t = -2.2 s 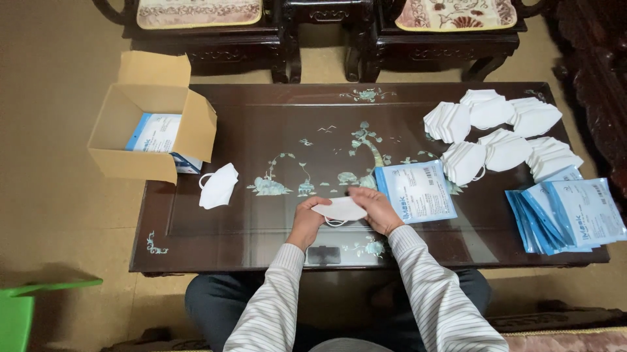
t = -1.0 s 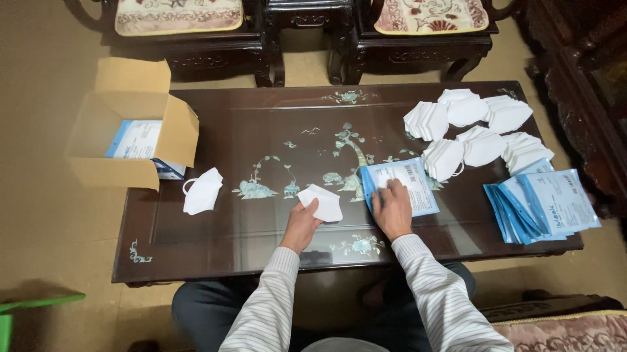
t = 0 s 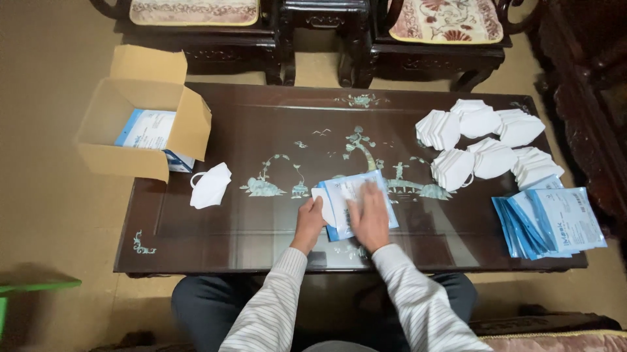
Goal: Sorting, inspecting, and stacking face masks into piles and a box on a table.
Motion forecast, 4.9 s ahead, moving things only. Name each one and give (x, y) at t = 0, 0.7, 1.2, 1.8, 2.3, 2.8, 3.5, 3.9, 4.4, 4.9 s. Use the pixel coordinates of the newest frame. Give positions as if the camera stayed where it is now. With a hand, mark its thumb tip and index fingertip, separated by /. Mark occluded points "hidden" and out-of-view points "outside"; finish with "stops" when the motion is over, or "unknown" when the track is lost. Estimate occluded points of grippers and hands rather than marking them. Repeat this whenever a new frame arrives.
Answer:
blue and white plastic pouch: (358, 204) (360, 203) (362, 203) (358, 206) (400, 196) (410, 197) stops
white folded face mask: (211, 186) (211, 186) (211, 186) (211, 186) hidden hidden (216, 184) (267, 187) (336, 187) (336, 188)
left hand: (321, 198)/(318, 201) (357, 200)/(348, 200) (362, 197)/(350, 198) (348, 203)/(338, 201) unknown
right hand: (349, 202)/(361, 185) (357, 204)/(365, 184) (357, 204)/(363, 184) (354, 205)/(359, 187) (393, 195)/(399, 179) (407, 194)/(410, 178) (403, 195)/(409, 179) (388, 195)/(402, 178) (339, 194)/(342, 200) (341, 201)/(340, 203)

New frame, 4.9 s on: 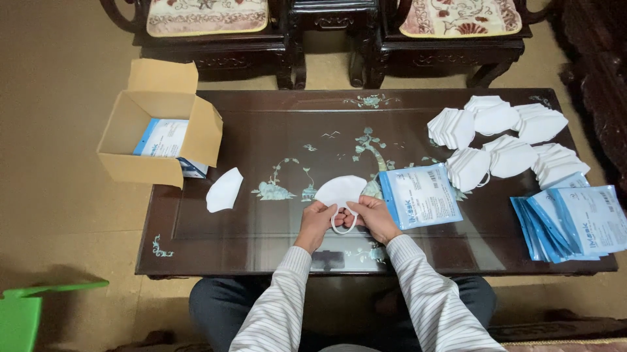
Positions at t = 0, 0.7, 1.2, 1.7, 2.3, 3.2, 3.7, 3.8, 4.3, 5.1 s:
blue and white plastic pouch: (420, 196) (420, 196) (420, 196) (386, 202) (371, 210) (372, 207) (373, 206) (382, 202) (425, 195) (425, 195)
white folded face mask: (341, 191) (339, 204) (339, 207) (356, 212) hidden hidden hidden hidden hidden hidden
white folded face mask: (224, 190) (224, 190) (224, 190) (224, 190) (224, 190) (224, 190) (224, 190) (224, 190) (224, 189) (336, 209)
left hand: (338, 205)/(337, 204) (334, 200)/(332, 199) (335, 202)/(333, 200) (353, 206)/(350, 206) (356, 200)/(352, 206) (362, 206)/(361, 208) (349, 204)/(340, 206) (335, 208)/(325, 207) (220, 203)/(197, 199) (316, 210)/(311, 207)
right hand: (346, 204)/(345, 205) (364, 196)/(372, 188) (393, 203)/(401, 198) (373, 211)/(376, 210) (371, 207)/(382, 185) (369, 210)/(374, 188) (364, 208)/(371, 187) (375, 202)/(379, 183) (417, 192)/(423, 176) (385, 190)/(384, 184)

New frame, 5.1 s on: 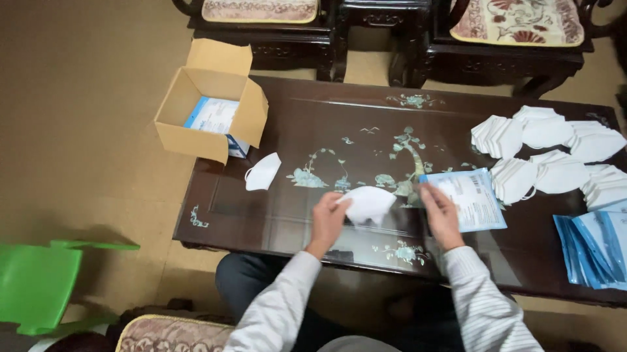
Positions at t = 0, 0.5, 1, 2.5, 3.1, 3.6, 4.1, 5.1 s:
blue and white plastic pouch: (463, 200) (463, 200) (463, 200) (462, 200) (436, 199) (400, 207) stops
white folded face mask: (368, 203) (379, 190) (380, 188) (373, 203) (393, 211) (366, 200) hidden hidden
left hand: (349, 202)/(345, 198) (377, 201)/(371, 202) (375, 199)/(373, 202) (375, 198)/(371, 197) (396, 206)/(392, 205) (376, 203)/(372, 201) (402, 202)/(380, 201) (383, 204)/(374, 207)
right hand: (423, 190)/(422, 184) (379, 198)/(380, 201) (383, 199)/(382, 201) (425, 205)/(445, 193) (419, 209)/(423, 208) (378, 214)/(383, 211) (401, 207)/(413, 186) (390, 208)/(400, 188)

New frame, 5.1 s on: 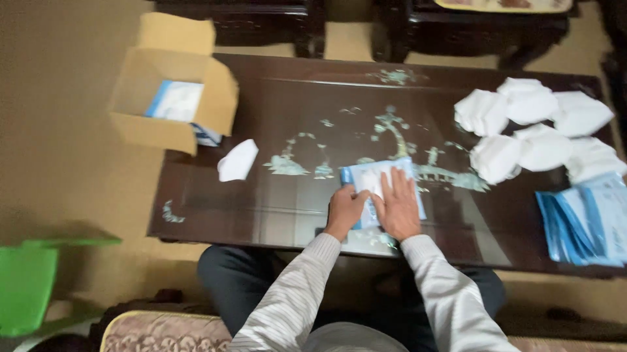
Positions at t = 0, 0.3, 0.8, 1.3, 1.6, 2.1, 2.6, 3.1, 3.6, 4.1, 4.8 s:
blue and white plastic pouch: (382, 192) (403, 186) (433, 184) (434, 183) (434, 183) (434, 183) (434, 183) (434, 183) (435, 183) (394, 191) (379, 193)
white folded face mask: (237, 160) (237, 159) (254, 155) (356, 175) (352, 178) (356, 177) (353, 192) (353, 192) (355, 196) (361, 195) hidden
left hand: (365, 191)/(357, 194) (253, 169)/(238, 165) (245, 167)/(241, 168) (355, 187)/(351, 187) (351, 188)/(349, 188) (349, 191)/(350, 189) (323, 173)/(347, 178) (349, 186)/(347, 185) (353, 190)/(351, 188) (360, 194)/(359, 195) (385, 187)/(372, 187)
right hand: (372, 195)/(382, 173) (390, 189)/(401, 169) (420, 182)/(440, 164) (364, 184)/(365, 184) (360, 190)/(359, 191) (362, 192)/(360, 191) (364, 190)/(367, 186) (409, 184)/(421, 174) (417, 188)/(421, 186) (376, 202)/(380, 200) (382, 194)/(396, 172)

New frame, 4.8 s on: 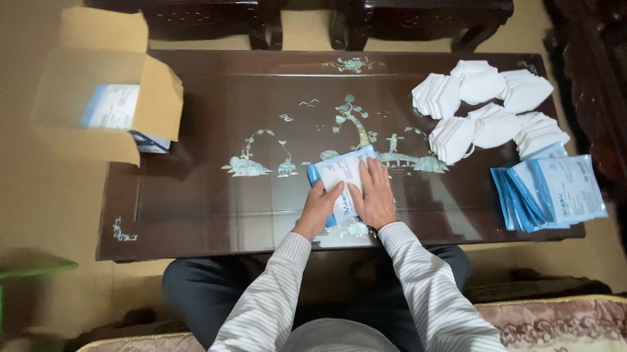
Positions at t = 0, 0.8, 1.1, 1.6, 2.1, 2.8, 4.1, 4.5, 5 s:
blue and white plastic pouch: (347, 185) (347, 180) (350, 174) (93, 59) (116, 100) (103, 97) stops
stack of white face masks: (452, 139) (452, 139) (452, 139) (452, 139) (452, 139) (452, 139) (413, 154) (410, 162) (284, 159)
left hand: (351, 178)/(339, 179) (346, 176)/(338, 179) (339, 182)/(314, 174) (63, 79)/(58, 76) (143, 116)/(123, 95) (110, 86)/(99, 85) (251, 185)/(249, 185) (261, 187)/(257, 178) (283, 168)/(270, 165)
right hand: (349, 185)/(361, 162) (351, 183)/(354, 163) (354, 176)/(362, 162) (368, 182)/(383, 168) (367, 176)/(373, 162) (363, 183)/(379, 165) (417, 153)/(417, 129) (407, 158)/(419, 159) (338, 170)/(352, 162)

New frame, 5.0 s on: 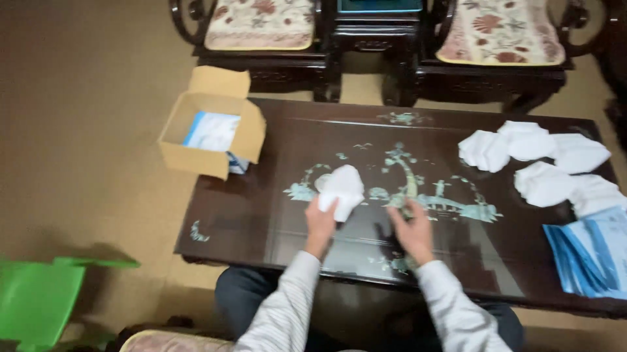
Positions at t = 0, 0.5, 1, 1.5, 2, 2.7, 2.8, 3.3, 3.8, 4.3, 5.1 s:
stack of white face masks: (341, 192) (262, 184) (263, 182) (262, 184) (261, 184) (258, 188) stops
white folded face mask: hidden hidden hidden hidden (263, 182) (336, 194) (358, 203) (370, 201) (370, 217) (360, 213) (364, 216)
blue and white plastic pouch: (604, 244) (604, 244) (604, 244) (604, 244) (604, 244) (604, 244) (604, 244) (604, 244) (604, 244) (604, 244) (555, 218)
left hand: (340, 199)/(328, 196) (261, 193)/(244, 190) (258, 190)/(251, 187) (253, 196)/(246, 192) (253, 194)/(248, 187) (317, 195)/(313, 191) (342, 201)/(337, 197) (367, 204)/(362, 204) (361, 214)/(363, 210) (363, 207)/(354, 204) (367, 209)/(359, 208)
right hand: (388, 207)/(402, 202) (424, 221)/(442, 211) (423, 221)/(441, 212) (423, 222)/(440, 212) (423, 223)/(439, 212) (404, 204)/(411, 194) (384, 202)/(383, 191) (374, 207)/(373, 210) (380, 209)/(378, 206) (445, 208)/(454, 202) (534, 228)/(536, 232)

